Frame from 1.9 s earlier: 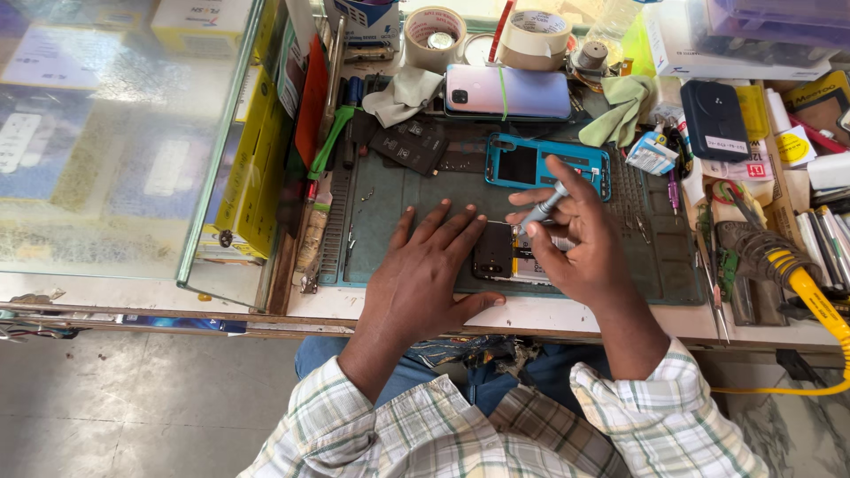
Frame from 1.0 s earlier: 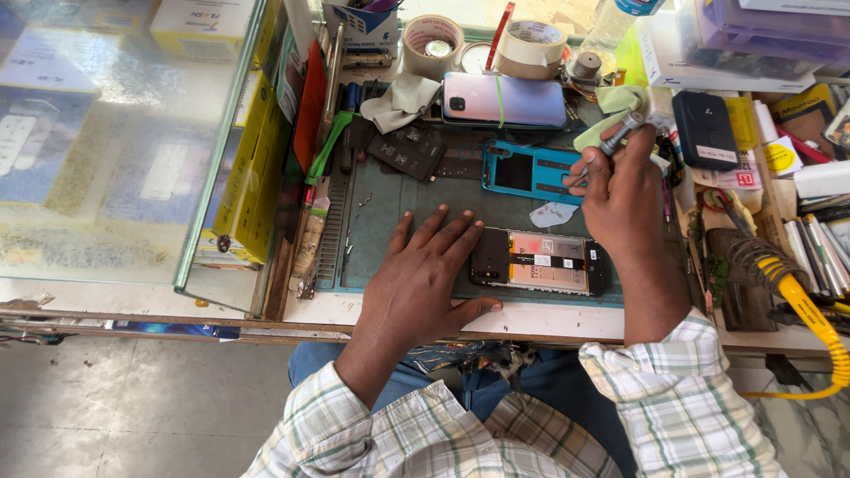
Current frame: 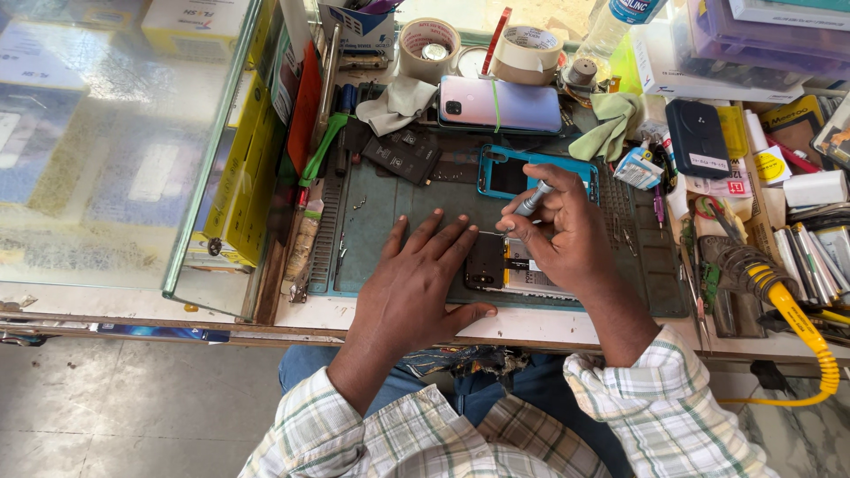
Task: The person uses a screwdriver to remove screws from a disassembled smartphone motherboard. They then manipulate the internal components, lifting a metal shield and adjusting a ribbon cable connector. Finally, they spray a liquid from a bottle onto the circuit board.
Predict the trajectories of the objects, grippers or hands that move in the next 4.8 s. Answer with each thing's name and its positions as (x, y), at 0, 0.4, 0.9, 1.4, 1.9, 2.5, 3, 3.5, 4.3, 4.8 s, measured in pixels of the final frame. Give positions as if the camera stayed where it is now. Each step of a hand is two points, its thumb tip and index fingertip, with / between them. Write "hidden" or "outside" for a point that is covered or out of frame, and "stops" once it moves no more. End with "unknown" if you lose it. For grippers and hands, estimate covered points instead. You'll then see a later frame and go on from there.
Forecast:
right hand: (511, 221)/(530, 170) (500, 230)/(524, 182) (510, 214)/(523, 168) (516, 214)/(526, 166) (518, 212)/(523, 161) (549, 214)/(524, 166) (549, 215)/(527, 171) (550, 217)/(522, 173) (538, 213)/(524, 169) (539, 219)/(530, 168)

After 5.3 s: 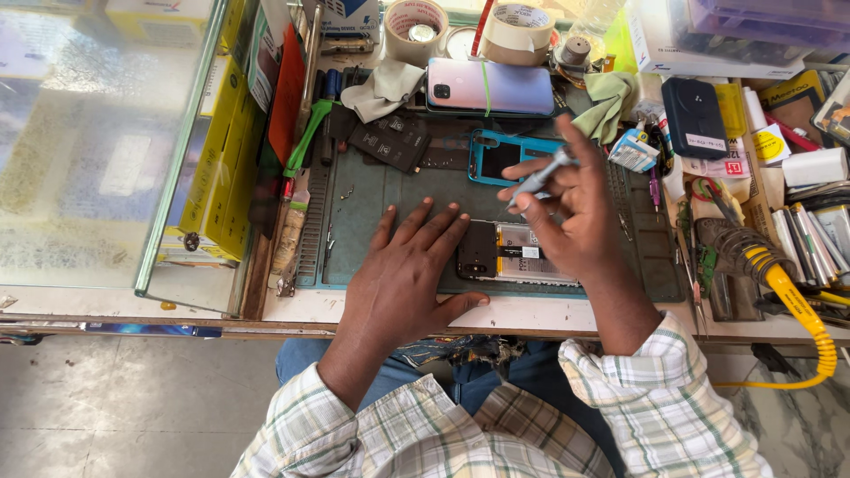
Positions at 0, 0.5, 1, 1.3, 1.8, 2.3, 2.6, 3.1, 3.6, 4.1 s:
small grey precision screwdriver: (539, 179) (615, 144) (555, 172) (508, 217) (510, 217) (507, 221) (505, 229) (493, 226) stops
right hand: (521, 197)/(564, 120) (593, 146)/(611, 131) (531, 188)/(553, 151) (493, 246)/(505, 177) (491, 237)/(511, 185) (485, 244)/(501, 193) (479, 251)/(496, 208) (507, 230)/(482, 196) (516, 228)/(486, 182) (514, 223)/(484, 181)

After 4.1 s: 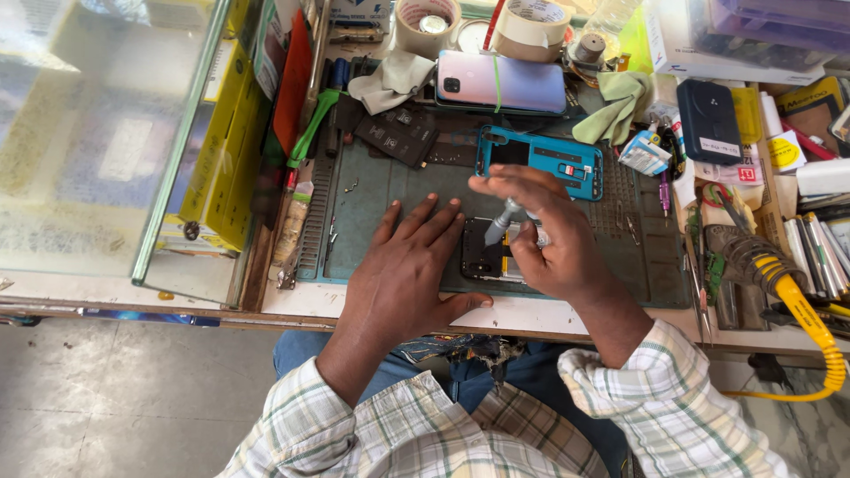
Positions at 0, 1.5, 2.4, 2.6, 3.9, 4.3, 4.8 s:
small grey precision screwdriver: (501, 223) (505, 214) (514, 226) (510, 235) (524, 217) (610, 152) (631, 144)
left hand: (487, 310)/(455, 217) (487, 307)/(455, 216) (489, 313)/(472, 223) (488, 312)/(474, 221) (488, 308)/(468, 224) stops
right hand: (520, 225)/(491, 180) (521, 223)/(498, 173) (509, 245)/(504, 196) (523, 240)/(502, 201) (514, 238)/(530, 160) (579, 160)/(611, 129) (613, 138)/(641, 129)

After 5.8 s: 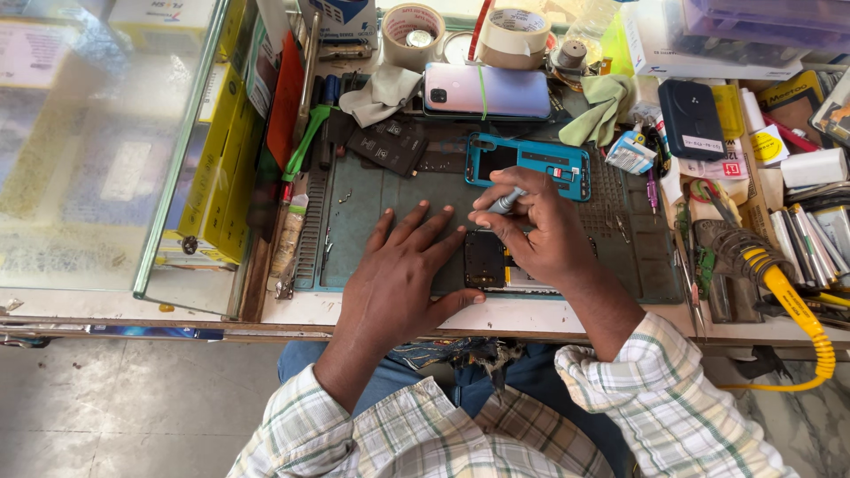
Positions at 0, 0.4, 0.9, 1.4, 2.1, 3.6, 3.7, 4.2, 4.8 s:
left hand: (483, 304)/(457, 230) (483, 306)/(458, 229) (480, 296)/(456, 243) (365, 395)/(344, 342) (341, 451)/(342, 413) (487, 292)/(459, 232) stops
right hand: (485, 217)/(498, 174) (478, 221)/(495, 175) (480, 215)/(480, 171) (515, 214)/(483, 173) (491, 218)/(494, 158) (510, 214)/(480, 164) (493, 220)/(487, 162) (505, 212)/(491, 170) (496, 212)/(488, 161)

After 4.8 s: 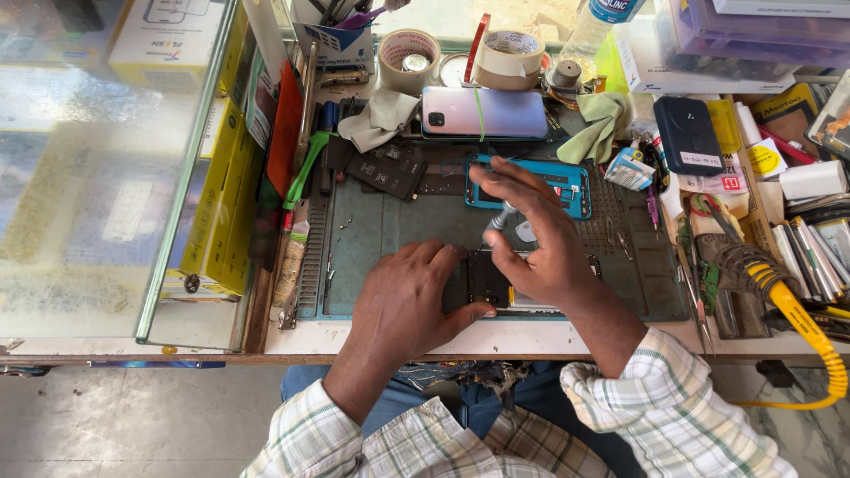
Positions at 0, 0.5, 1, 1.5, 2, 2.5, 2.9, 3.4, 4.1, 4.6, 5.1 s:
small grey precision screwdriver: (499, 220) (498, 219) (508, 215) (503, 214) (504, 223) (580, 166) (598, 162) (528, 201) (501, 220) (492, 229) (491, 226)
right hand: (495, 234)/(485, 187) (504, 233)/(489, 186) (494, 237)/(518, 159) (489, 236)/(502, 172) (493, 240)/(501, 177) (550, 176)/(567, 157) (573, 166)/(587, 156) (508, 223)/(539, 167) (480, 242)/(499, 189) (470, 244)/(486, 200) (508, 241)/(481, 192)

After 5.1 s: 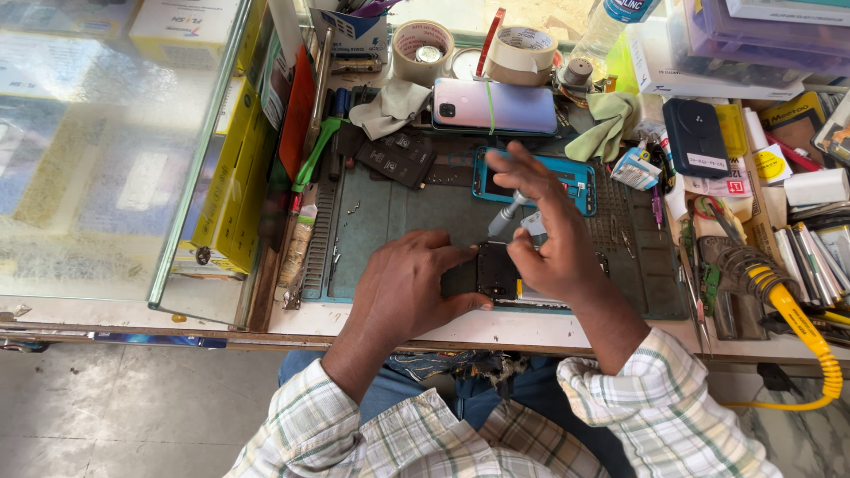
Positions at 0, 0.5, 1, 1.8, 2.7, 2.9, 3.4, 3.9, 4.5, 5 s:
small grey precision screwdriver: (506, 214) (508, 212) (506, 210) (507, 207) (507, 210) (504, 211) (505, 206) (507, 208) (526, 202) (612, 160)
right hand: (521, 231)/(498, 179) (525, 225)/(501, 174) (511, 222)/(498, 167) (501, 217)/(501, 171) (511, 223)/(503, 170) (522, 224)/(498, 167) (512, 221)/(501, 161) (492, 225)/(506, 171) (509, 218)/(538, 150) (587, 161)/(605, 152)

